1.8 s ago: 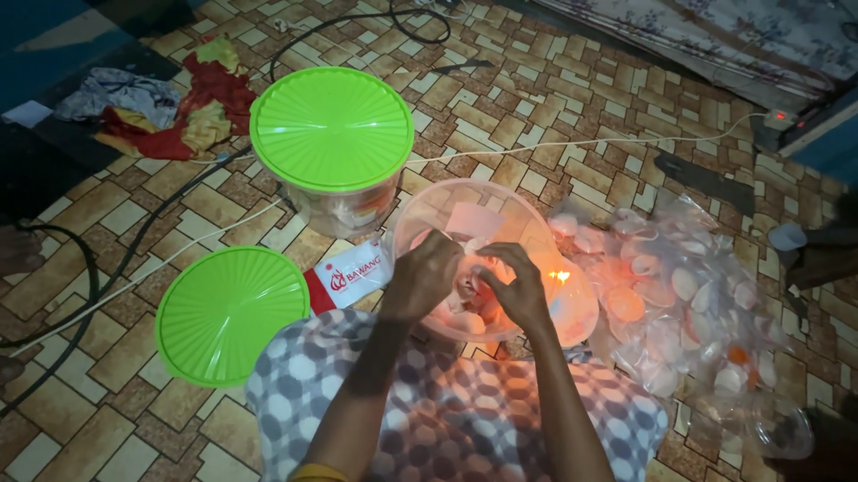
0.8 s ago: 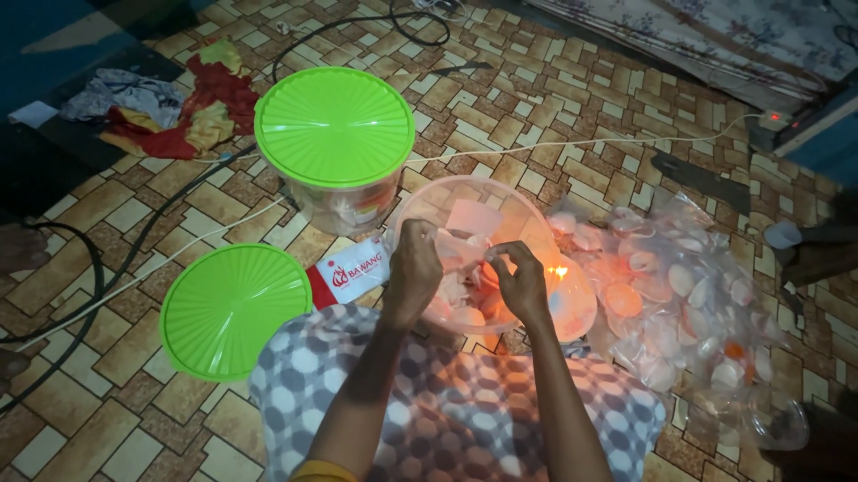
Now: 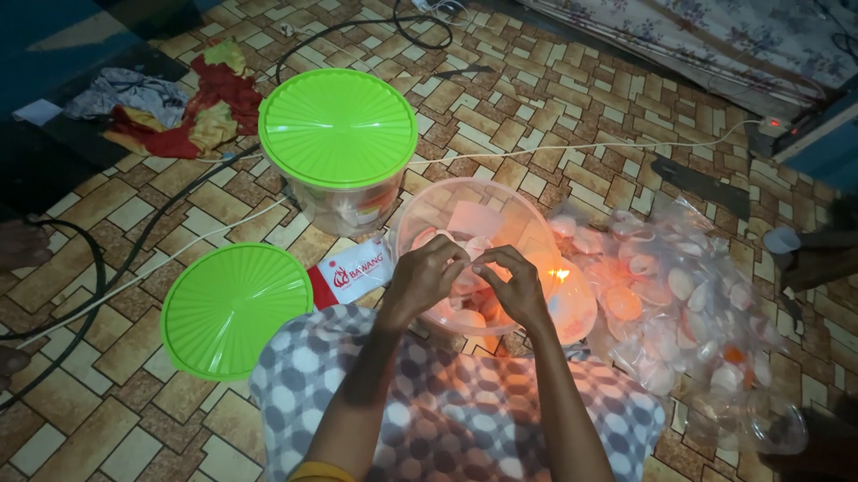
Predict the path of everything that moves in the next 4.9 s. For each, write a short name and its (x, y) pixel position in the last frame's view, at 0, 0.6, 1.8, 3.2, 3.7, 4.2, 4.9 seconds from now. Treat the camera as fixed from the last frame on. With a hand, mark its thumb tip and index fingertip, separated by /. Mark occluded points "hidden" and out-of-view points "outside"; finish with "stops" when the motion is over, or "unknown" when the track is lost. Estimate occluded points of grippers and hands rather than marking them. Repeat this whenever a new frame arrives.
left hand: (465, 265)/(461, 264) (463, 265)/(459, 262) (461, 266)/(462, 262) (462, 259)/(464, 255) (460, 255)/(463, 253) stops
right hand: (477, 272)/(476, 264) (481, 272)/(477, 265) (481, 274)/(476, 267) (479, 270)/(477, 264) (489, 263)/(488, 257) (494, 260)/(496, 258) (505, 255)/(507, 254)

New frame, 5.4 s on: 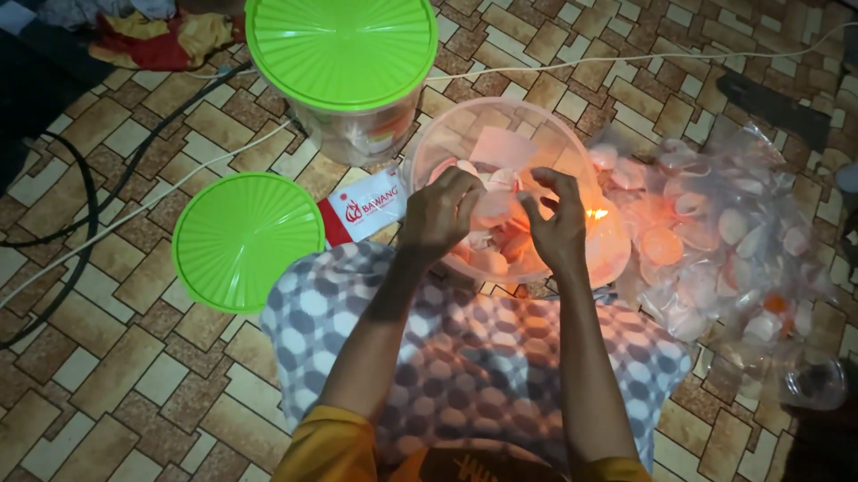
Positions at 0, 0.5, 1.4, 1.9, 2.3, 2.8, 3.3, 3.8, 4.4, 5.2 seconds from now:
left hand: (480, 192)/(476, 194) (473, 176)/(472, 180) (475, 183)/(469, 188) (470, 178)/(465, 183) (472, 179)/(467, 184) (474, 180)/(470, 183) (470, 182)/(466, 183) (481, 190)/(471, 194) (490, 199)/(483, 201) (470, 177)/(464, 177)
right hand: (520, 194)/(533, 174) (512, 202)/(513, 197) (508, 207)/(507, 202) (520, 196)/(519, 192) (525, 194)/(523, 189) (531, 192)/(541, 180) (512, 203)/(511, 199) (506, 208)/(506, 192) (502, 210)/(501, 198) (530, 199)/(522, 186)

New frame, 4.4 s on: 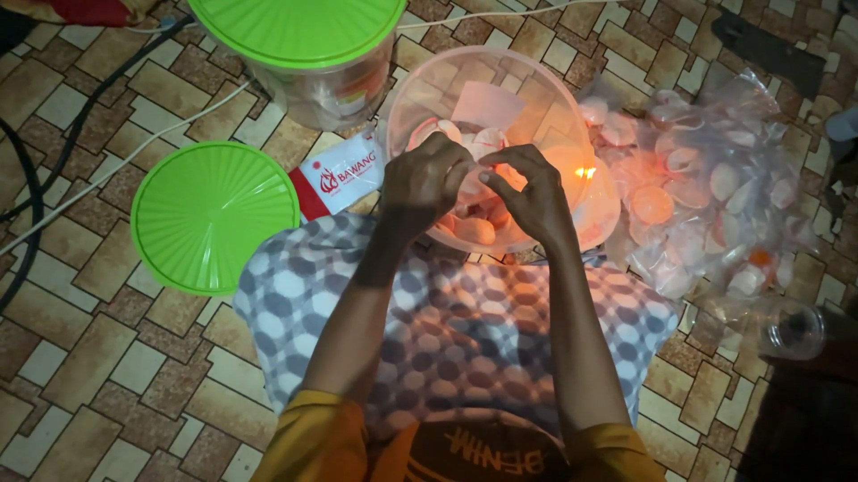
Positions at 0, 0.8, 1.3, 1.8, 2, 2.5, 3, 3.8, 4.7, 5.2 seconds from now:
small clear plastic bag: (475, 183) (474, 160) (474, 182) (467, 153) (473, 171) (463, 159) (470, 179) (463, 163) (466, 178) (464, 158)
left hand: (471, 165)/(464, 167) (448, 141)/(442, 141) (463, 154)/(455, 158) (431, 140)/(431, 132) (462, 161)/(458, 159) (437, 144)/(431, 140) (463, 165)/(458, 163) (436, 139)/(437, 139) (449, 154)/(449, 156) (431, 144)/(430, 139)
right hand: (484, 176)/(482, 162) (513, 163)/(505, 149) (490, 175)/(490, 169) (506, 159)/(506, 159) (482, 176)/(487, 155) (492, 170)/(490, 164) (482, 180)/(483, 165) (493, 172)/(492, 173) (485, 180)/(485, 174) (499, 172)/(497, 172)

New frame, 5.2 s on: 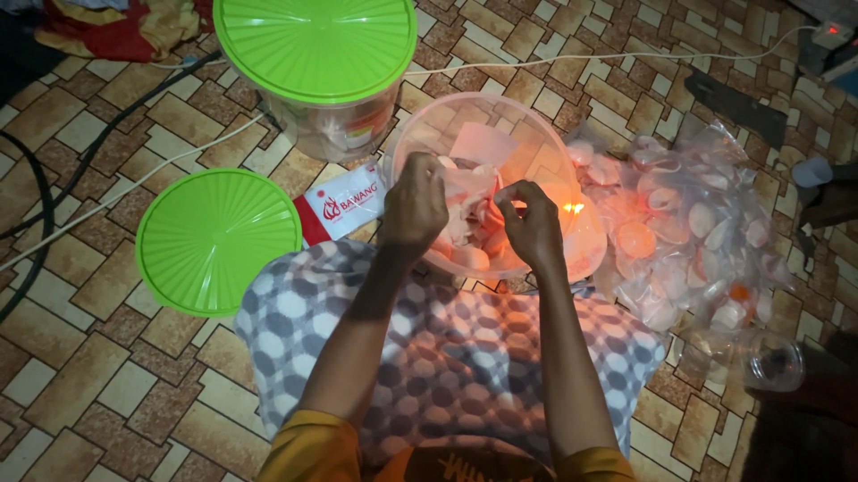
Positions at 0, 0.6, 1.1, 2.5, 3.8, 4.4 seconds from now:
small clear plastic bag: (468, 186) (470, 206) (467, 190) stops
left hand: (438, 172)/(437, 168) (457, 182)/(454, 184) (441, 173)/(442, 169) (454, 178)/(448, 178) (444, 172)/(441, 171) (442, 172)/(439, 171)
right hand: (499, 201)/(498, 200) (485, 209)/(483, 203) (494, 202)/(492, 199) (486, 212)/(491, 188) (496, 200)/(497, 199) (500, 196)/(500, 199)

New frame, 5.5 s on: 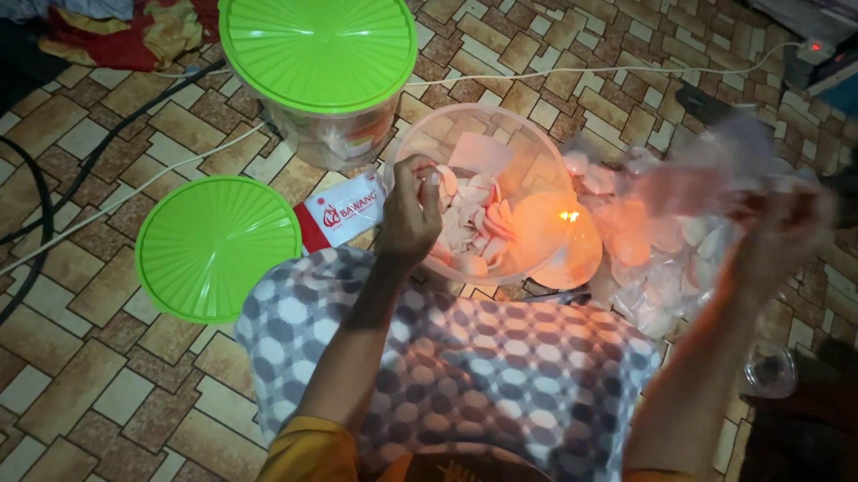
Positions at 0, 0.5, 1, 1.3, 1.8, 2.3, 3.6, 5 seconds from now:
small clear plastic bag: (697, 185) (650, 196) hidden hidden hidden hidden hidden hidden
left hand: (432, 181)/(426, 161) (424, 177)/(425, 165) (328, 167)/(334, 164) (350, 186)/(347, 190) (349, 191)/(346, 194) (356, 193)/(348, 192) (358, 186)/(358, 192) (340, 182)/(327, 177)
right hand: (784, 182)/(787, 185) (650, 214)/(670, 186) (479, 241)/(477, 227) (483, 220)/(482, 214) (581, 246)/(584, 231) (617, 240)/(623, 216) (589, 217)/(607, 206) (494, 229)/(495, 226)

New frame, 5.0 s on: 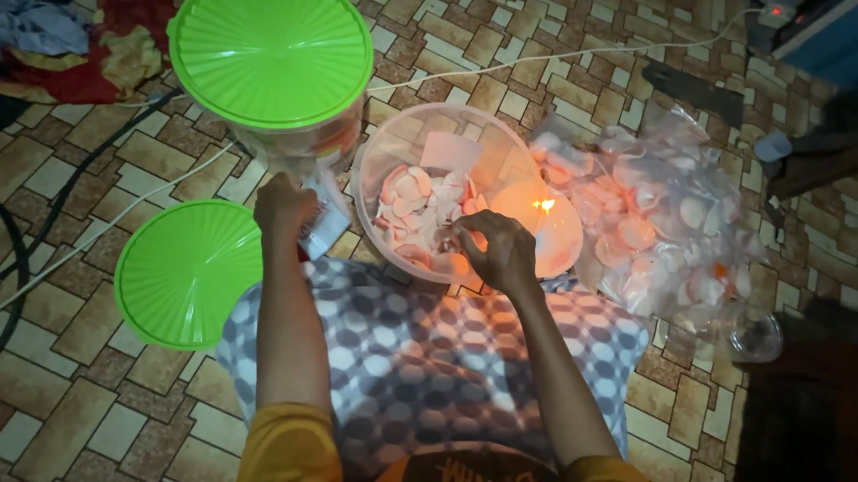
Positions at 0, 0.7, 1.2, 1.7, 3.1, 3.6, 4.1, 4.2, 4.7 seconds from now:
small clear plastic bag: (319, 198) (301, 165) (424, 195) (447, 165) (449, 224) (447, 220) (449, 204) (450, 203) (443, 188)
left hand: (306, 199)/(293, 195) (271, 171)/(265, 171) (395, 183)/(382, 188) (404, 172)/(382, 157) (444, 216)/(442, 200) (433, 214)/(436, 207) (426, 203)/(428, 195) (430, 205)/(430, 199) (408, 183)/(399, 185)
right hand: (458, 231)/(459, 227) (451, 234)/(452, 228) (451, 244)/(455, 205) (483, 198)/(486, 201) (455, 217)/(452, 211) (451, 217)/(457, 202) (471, 203)/(470, 198) (474, 203)/(472, 197) (493, 190)/(495, 179)

